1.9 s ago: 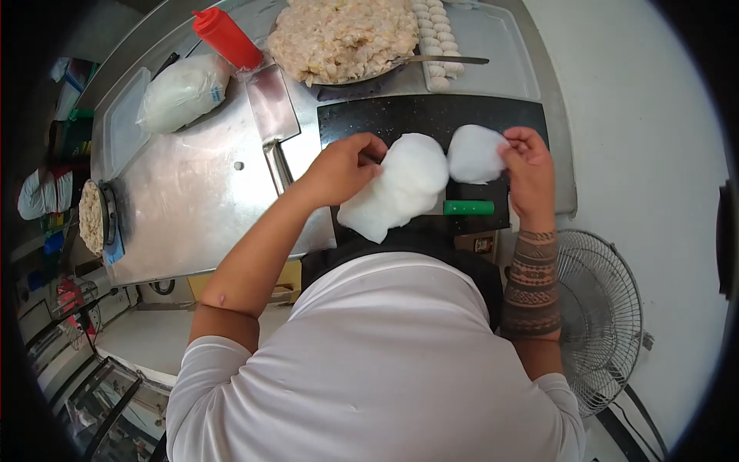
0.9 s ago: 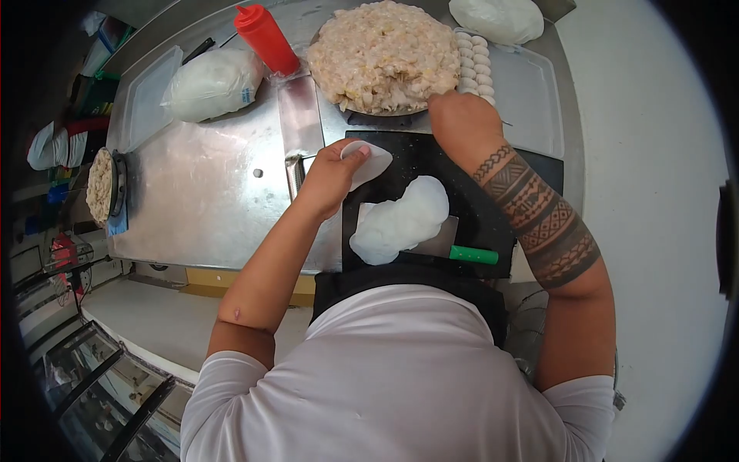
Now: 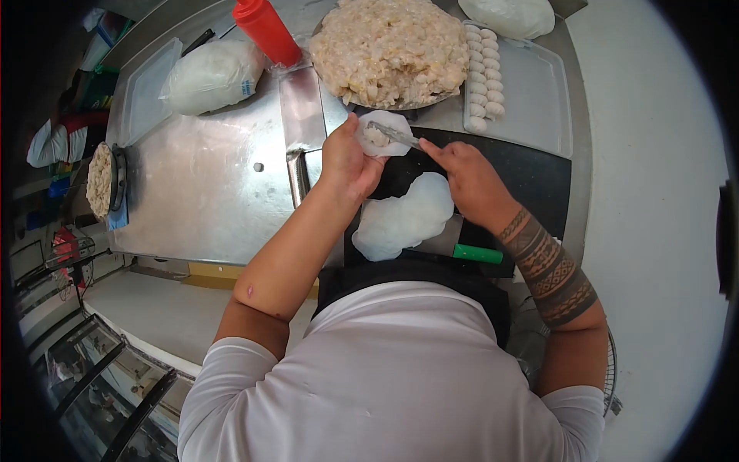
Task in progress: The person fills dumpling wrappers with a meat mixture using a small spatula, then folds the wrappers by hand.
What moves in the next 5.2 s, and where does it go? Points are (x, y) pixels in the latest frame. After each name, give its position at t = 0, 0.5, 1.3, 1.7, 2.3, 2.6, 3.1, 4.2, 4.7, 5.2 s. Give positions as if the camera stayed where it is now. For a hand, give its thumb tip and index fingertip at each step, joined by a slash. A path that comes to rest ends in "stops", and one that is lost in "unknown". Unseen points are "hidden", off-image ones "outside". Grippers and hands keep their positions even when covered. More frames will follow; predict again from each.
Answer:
metal filling spatula: (410, 141) (450, 124) (439, 116) (442, 133) (451, 96) (444, 105) (444, 98) (484, 105) stops
round white dumpling wrapper: (383, 134) (372, 134) (388, 132) (378, 134) (358, 146) (365, 145) (389, 133) (366, 139) (383, 157) (395, 177)
left hand: (352, 116)/(376, 113) (349, 115)/(371, 115) (360, 112)/(383, 110) (343, 113)/(375, 109) (332, 123)/(357, 123) (344, 123)/(362, 123) (367, 109)/(388, 110) (325, 117)/(364, 100) (339, 122)/(386, 113) (390, 211)/(411, 158)
right hand: (454, 170)/(422, 143) (486, 151)/(463, 127) (472, 131)/(446, 115) (497, 168)/(464, 137) (474, 105)/(471, 103) (489, 109)/(464, 96) (480, 112)/(457, 97) (424, 138)/(421, 94) (403, 210)/(398, 154) (429, 189)/(432, 170)

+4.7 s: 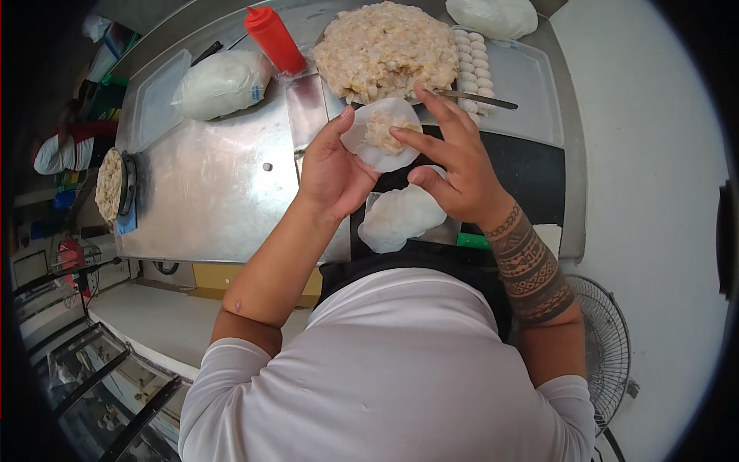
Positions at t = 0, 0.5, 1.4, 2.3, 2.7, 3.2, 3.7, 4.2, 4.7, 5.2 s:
round white dumpling wrapper: (383, 134) (395, 145) (420, 205) (471, 222) (476, 212) (466, 206) (468, 194) (471, 193) (475, 205) (470, 202)
left hand: (345, 106)/(385, 99) (392, 168)/(408, 129) (449, 247)/(442, 162) (470, 250)/(462, 186) (470, 240)/(464, 184) (459, 231)/(451, 182) (442, 214)/(436, 162) (465, 217)/(446, 172) (455, 207)/(447, 179) (453, 200)/(451, 178)
right hand: (403, 178)/(397, 129) (425, 154)/(426, 138) (467, 196)/(474, 183) (503, 218)/(509, 206) (495, 210)/(500, 202) (487, 197)/(495, 192) (488, 186)/(489, 181) (480, 185)/(485, 177) (482, 193)/(484, 188) (470, 190)/(478, 186)

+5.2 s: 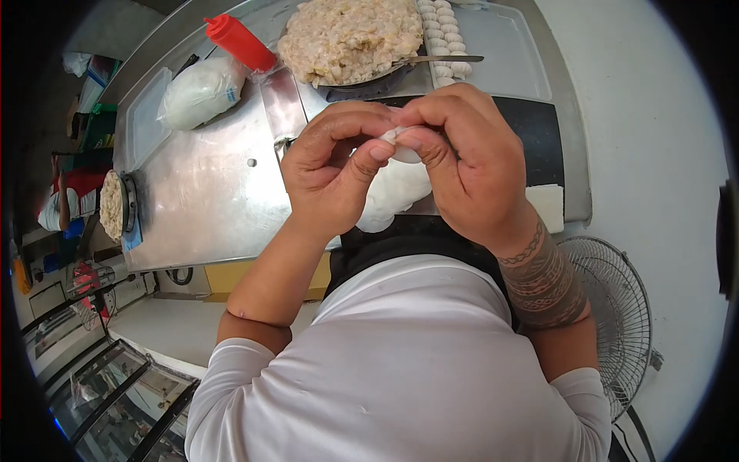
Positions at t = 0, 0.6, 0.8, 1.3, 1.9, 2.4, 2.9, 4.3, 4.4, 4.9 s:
round white dumpling wrapper: (401, 143) (407, 133) (425, 142) (453, 125) (464, 80) stops
left hand: (391, 149)/(385, 126) (370, 122)/(391, 107) (407, 133)/(433, 130) (447, 120)/(447, 100) (423, 114)/(423, 105) (403, 139)/(404, 130) (380, 168)/(367, 155) (394, 187)/(398, 174) (394, 189)/(399, 175) (398, 179)/(399, 176)
right hand: (405, 134)/(413, 127) (419, 144)/(423, 132) (432, 165)/(432, 139) (452, 141)/(450, 113) (467, 81)/(466, 68) (463, 77)/(465, 66) (503, 89)/(506, 83) (405, 186)/(417, 180) (408, 184)/(416, 180) (409, 181)/(416, 175)

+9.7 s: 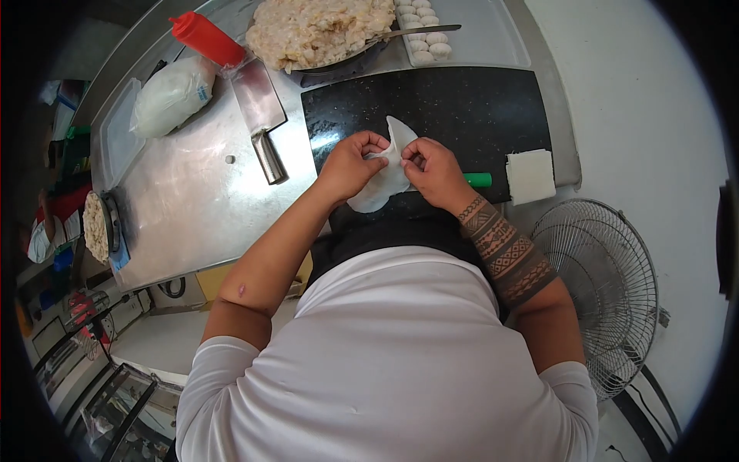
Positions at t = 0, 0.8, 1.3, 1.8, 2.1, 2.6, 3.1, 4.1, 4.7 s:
metal filling spatula: (418, 30) (418, 30) (418, 30) (418, 30) (418, 30) (412, 28) (383, 25) (372, 73) (366, 72)
round white dumpling wrapper: (396, 142) (397, 141) (396, 139) (411, 138) (477, 109) (358, 129) (322, 101) (335, 80) (323, 94)
stack of white dumpling wrappers: (379, 184) (379, 184) (379, 182) (384, 179) (392, 152) (379, 161) stops
left hand: (387, 163)/(387, 149) (386, 163)/(386, 148) (386, 160)/(387, 147) (383, 159)/(386, 147) (386, 144)/(372, 110) (358, 124)/(366, 112) (322, 100)/(321, 89) (302, 71)/(325, 64) (295, 85)/(317, 78)
right hand: (402, 166)/(408, 160) (402, 164)/(408, 160) (400, 160)/(412, 153) (428, 131)/(424, 123) (480, 96)/(478, 80) (389, 36)/(387, 32) (397, 34)/(400, 36) (421, 77)/(387, 64) (411, 66)/(382, 62)

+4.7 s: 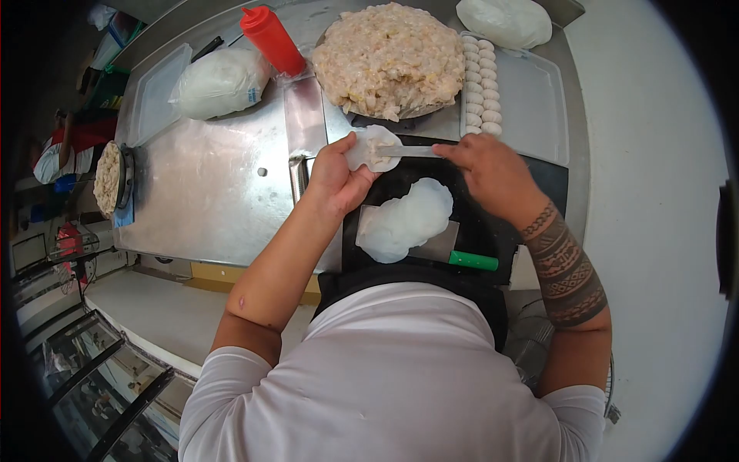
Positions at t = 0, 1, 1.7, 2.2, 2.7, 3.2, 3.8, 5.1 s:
metal filling spatula: (424, 151) (422, 148) (424, 149) (471, 119) stops
round white dumpling wrapper: (374, 149) (383, 145) (372, 147) (369, 144) (401, 164) (420, 223) (413, 235) (422, 236)
left hand: (351, 132)/(373, 130) (353, 124)/(385, 125) (341, 122)/(377, 123) (331, 118)/(366, 113) (430, 205)/(418, 144) (441, 262)/(425, 171) (435, 275)/(431, 206) (435, 254)/(430, 218)
right hand: (467, 160)/(442, 146) (479, 157)/(448, 137) (480, 160)/(446, 145) (432, 122)/(427, 105) (438, 200)/(447, 170) (474, 240)/(481, 222) (458, 249)/(471, 235) (454, 235)/(467, 228)

